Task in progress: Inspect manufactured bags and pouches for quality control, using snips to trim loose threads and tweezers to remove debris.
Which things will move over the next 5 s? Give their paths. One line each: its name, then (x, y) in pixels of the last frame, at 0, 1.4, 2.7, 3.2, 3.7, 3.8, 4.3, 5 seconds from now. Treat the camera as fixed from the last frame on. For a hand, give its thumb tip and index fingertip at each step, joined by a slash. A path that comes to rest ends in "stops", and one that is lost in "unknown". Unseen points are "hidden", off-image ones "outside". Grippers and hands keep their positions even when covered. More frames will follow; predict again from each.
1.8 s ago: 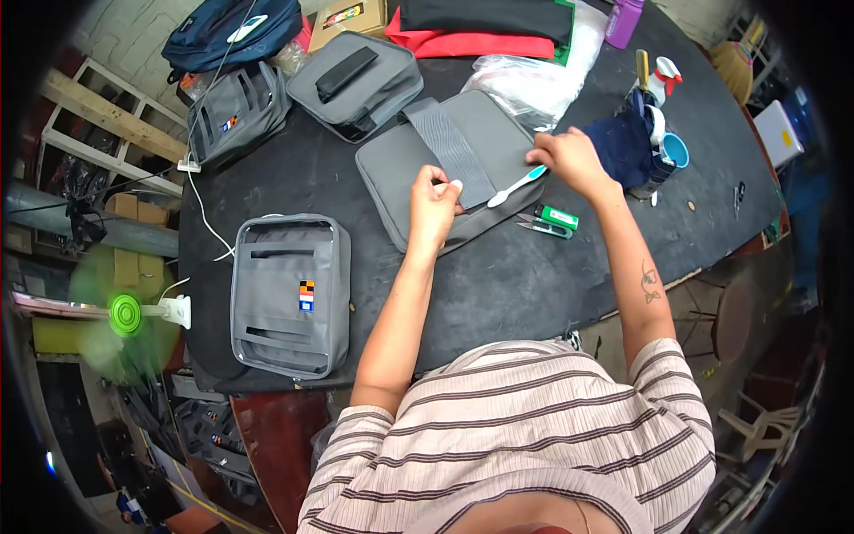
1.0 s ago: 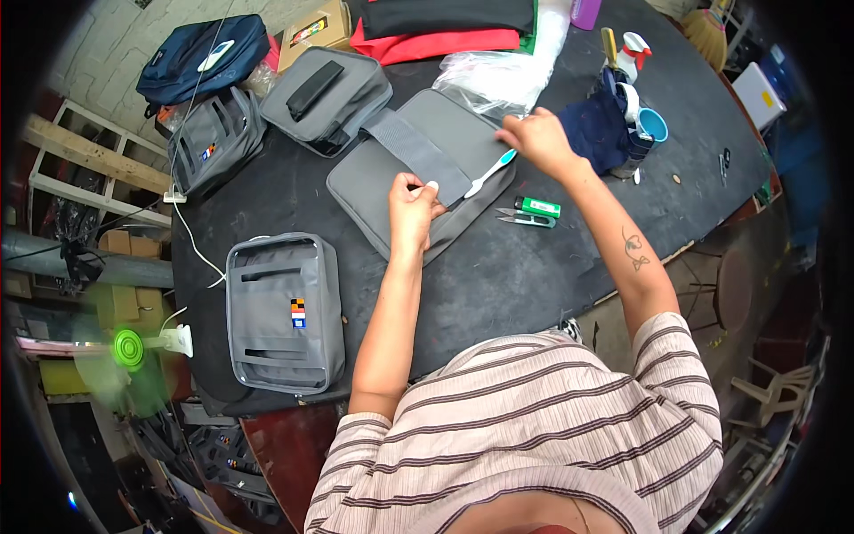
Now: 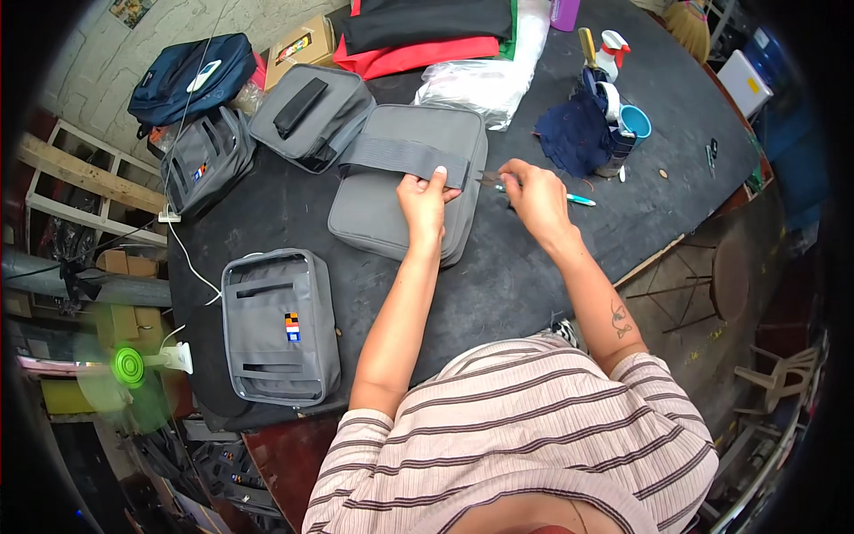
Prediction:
gray bag with wide strap and flag patch: (407, 180) (403, 168) (425, 242) (379, 236) (283, 170) (256, 242) (269, 447) outside
gray bag with flag patch: (279, 327) (279, 327) (279, 327) (279, 327) (279, 327) (279, 327) (364, 447) (196, 531)
green-handled thread snips: (494, 179) (535, 238) stops
left hand: (440, 167)/(437, 161) (335, 125)/(371, 107) (388, 375)/(302, 271) (294, 309)/(265, 280) (235, 447)/(224, 427) (249, 441)/(242, 428) (299, 509)/(298, 483) outside
right hand: (507, 176)/(506, 175) (536, 222)/(545, 205) (487, 198)/(494, 171) (462, 157)/(458, 133) (306, 123)/(291, 133) (261, 162)/(258, 168) (300, 388)/(306, 344) (197, 505)/(193, 481)

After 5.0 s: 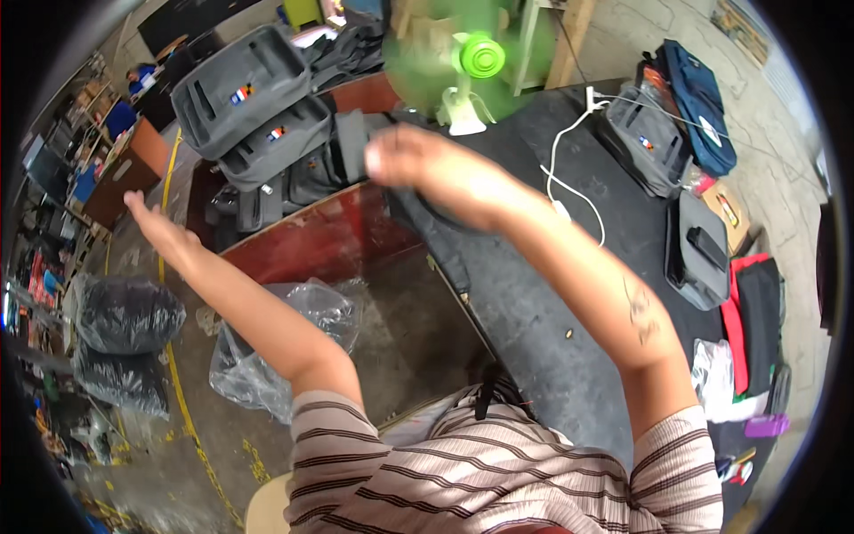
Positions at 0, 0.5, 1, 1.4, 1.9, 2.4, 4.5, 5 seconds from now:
gray pouch with black pocket and clear panel: (698, 250) (698, 250) (698, 250) (698, 250) (704, 260) (682, 325) (648, 366) (654, 364)
green-handled thread snips: (644, 471) (644, 471) (644, 471) (644, 471) (644, 471) (644, 471) (676, 435) (665, 436)
left hand: (130, 195)/(138, 195) (599, 361)/(605, 347) (615, 394)/(624, 382) (627, 395)/(640, 379) (627, 404)/(643, 383) (646, 316)/(649, 297) (686, 343)/(693, 336) (654, 418)/(660, 421)
right hand: (363, 166)/(367, 146) (580, 420)/(582, 392) (614, 453)/(625, 433) (660, 414)/(672, 394) (712, 313)/(721, 303) (706, 388)/(709, 378) (669, 423)/(670, 418) (653, 423)/(657, 420)

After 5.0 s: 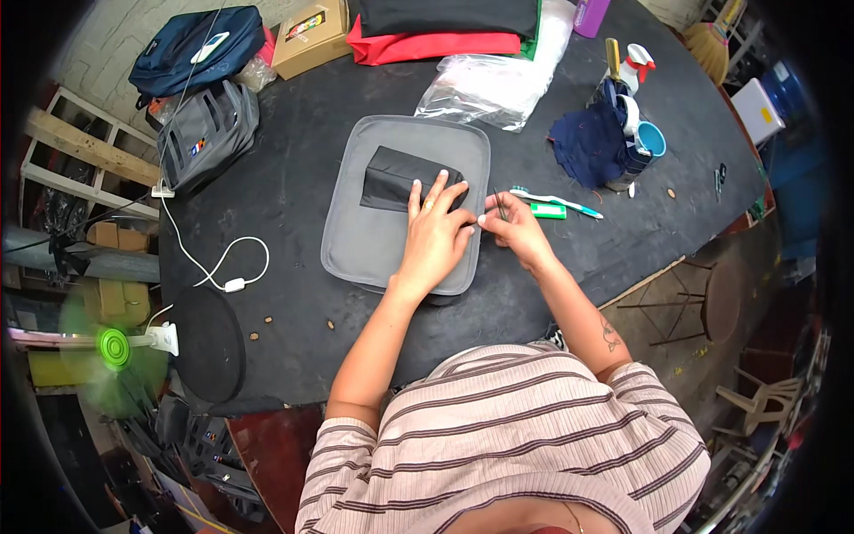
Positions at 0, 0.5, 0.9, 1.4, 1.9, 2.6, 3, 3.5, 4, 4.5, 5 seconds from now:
gray pouch with black pocket and clear panel: (404, 204) (386, 204) (384, 205) (382, 204) (386, 206) stops
green-handled thread snips: (502, 208) (507, 215) (499, 212) (489, 209) (480, 175) (486, 181) (487, 194) (497, 230) (472, 230) (474, 211) (472, 193)
left hand: (465, 228)/(473, 219) (442, 208)/(447, 205) (440, 205)/(442, 194) (438, 208)/(446, 199) (454, 200)/(444, 201) (447, 200)/(453, 181) (413, 227)/(426, 212) (428, 225)/(430, 223) (455, 237)/(449, 217) (454, 239)/(446, 215) (456, 249)/(447, 216)
right hand: (480, 219)/(483, 206) (486, 219)/(488, 204) (467, 219)/(474, 202) (479, 214)/(486, 197) (456, 183)/(460, 181) (472, 188)/(463, 187) (476, 203)/(471, 203) (482, 232)/(487, 219) (480, 237)/(478, 222) (482, 215)/(485, 203) (482, 201)/(482, 186)

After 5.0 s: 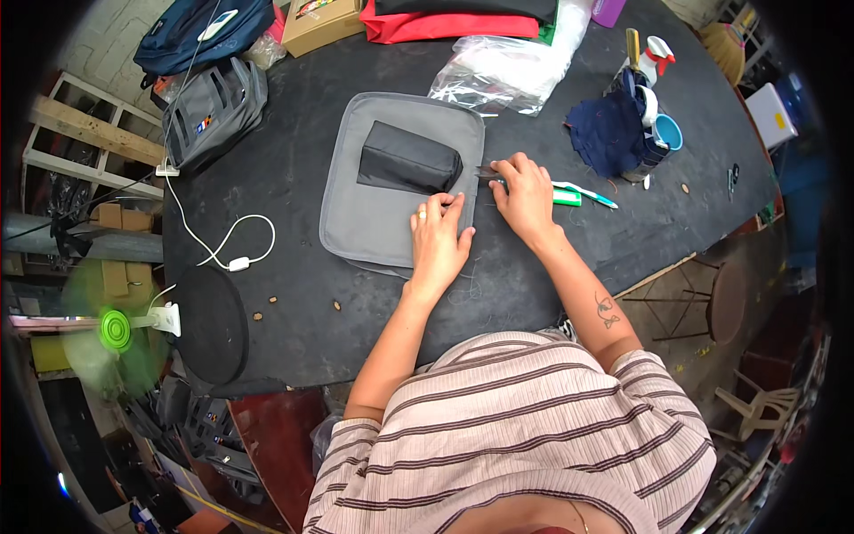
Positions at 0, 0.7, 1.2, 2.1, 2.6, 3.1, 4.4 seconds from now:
gray pouch with black pocket and clear panel: (402, 183) (399, 185) (398, 187) (390, 181) (382, 183) (384, 182) (445, 160)
green-handled thread snips: (488, 174) (506, 181) (499, 223) (503, 208) (479, 205) (499, 205) (566, 137)
left hand: (468, 232)/(459, 198) (423, 222)/(426, 210) (393, 246)/(388, 230) (467, 206)/(469, 199) (455, 205)/(457, 193) (456, 200)/(456, 196) (342, 194)/(323, 182)
right hand: (496, 184)/(496, 169) (490, 189)/(500, 172) (476, 228)/(481, 224) (500, 213)/(508, 203) (485, 211)/(491, 204) (494, 209)/(504, 202) (541, 139)/(545, 132)

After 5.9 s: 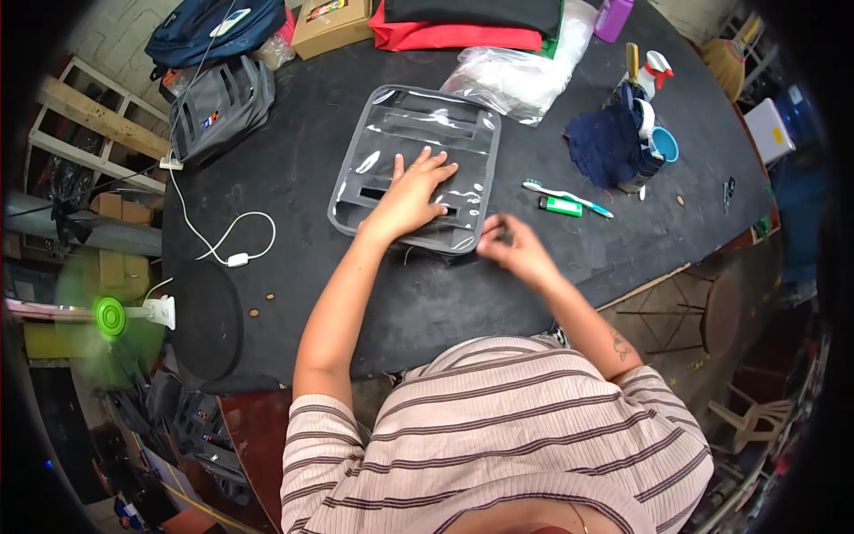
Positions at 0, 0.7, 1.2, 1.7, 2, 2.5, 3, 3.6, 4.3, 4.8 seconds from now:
green-handled thread snips: (504, 234) (521, 207) (497, 210) (520, 194) (509, 184) (513, 197) (493, 203) (496, 214) (502, 201) (503, 204)
left hand: (442, 214)/(455, 168) (465, 181)/(465, 182) (464, 188)/(462, 188) (455, 201)/(455, 201) (470, 196)/(470, 193) (459, 190)/(462, 181) (469, 198)/(470, 197) (463, 202)/(467, 202) (465, 192)/(466, 192) (470, 200)/(467, 196)
right hand: (480, 249)/(484, 234) (513, 214)/(518, 192) (502, 220)/(501, 204) (500, 196)/(508, 187) (483, 199)/(495, 190) (495, 199)/(504, 189) (499, 210)/(506, 203) (497, 222)/(506, 213) (507, 212)/(514, 199) (498, 212)/(509, 201)

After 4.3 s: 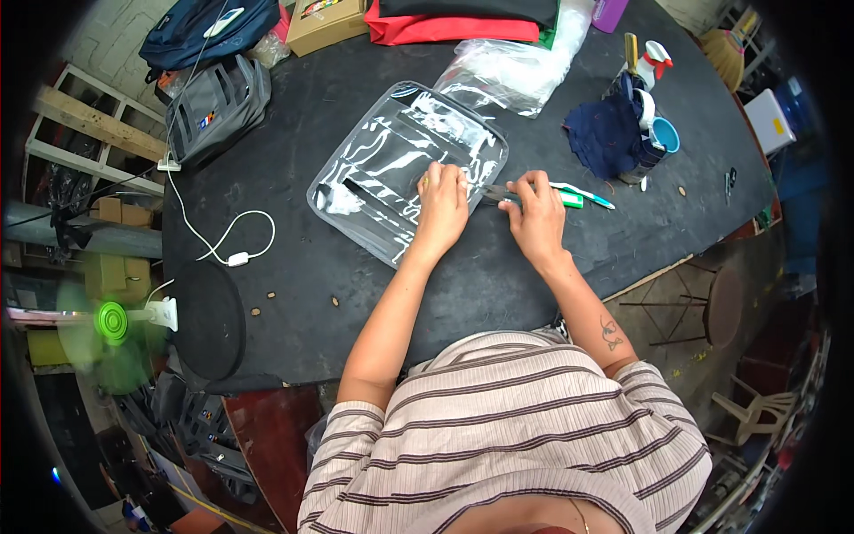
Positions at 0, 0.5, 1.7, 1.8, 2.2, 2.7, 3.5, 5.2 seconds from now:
gray pouch with black pocket and clear panel: (407, 174) (406, 173) (405, 174) (406, 173) (408, 174) (423, 145) (430, 141) (418, 148)
green-handled thread snips: (502, 194) (503, 196) (490, 202) (489, 202) (545, 183) (550, 143) (481, 96) (423, 91)
left hand: (464, 185)/(465, 184) (469, 193)/(466, 189) (460, 193)/(465, 189) (460, 192)/(465, 189) (498, 214)/(512, 181) (455, 142)/(451, 108) (394, 137)/(387, 114) (368, 107)/(368, 106)
right hand: (507, 204)/(513, 191) (498, 204)/(509, 193) (493, 209)/(503, 202) (491, 209)/(501, 202) (527, 177)/(539, 175) (508, 157)/(531, 143) (464, 121)/(494, 86) (431, 106)/(437, 82)

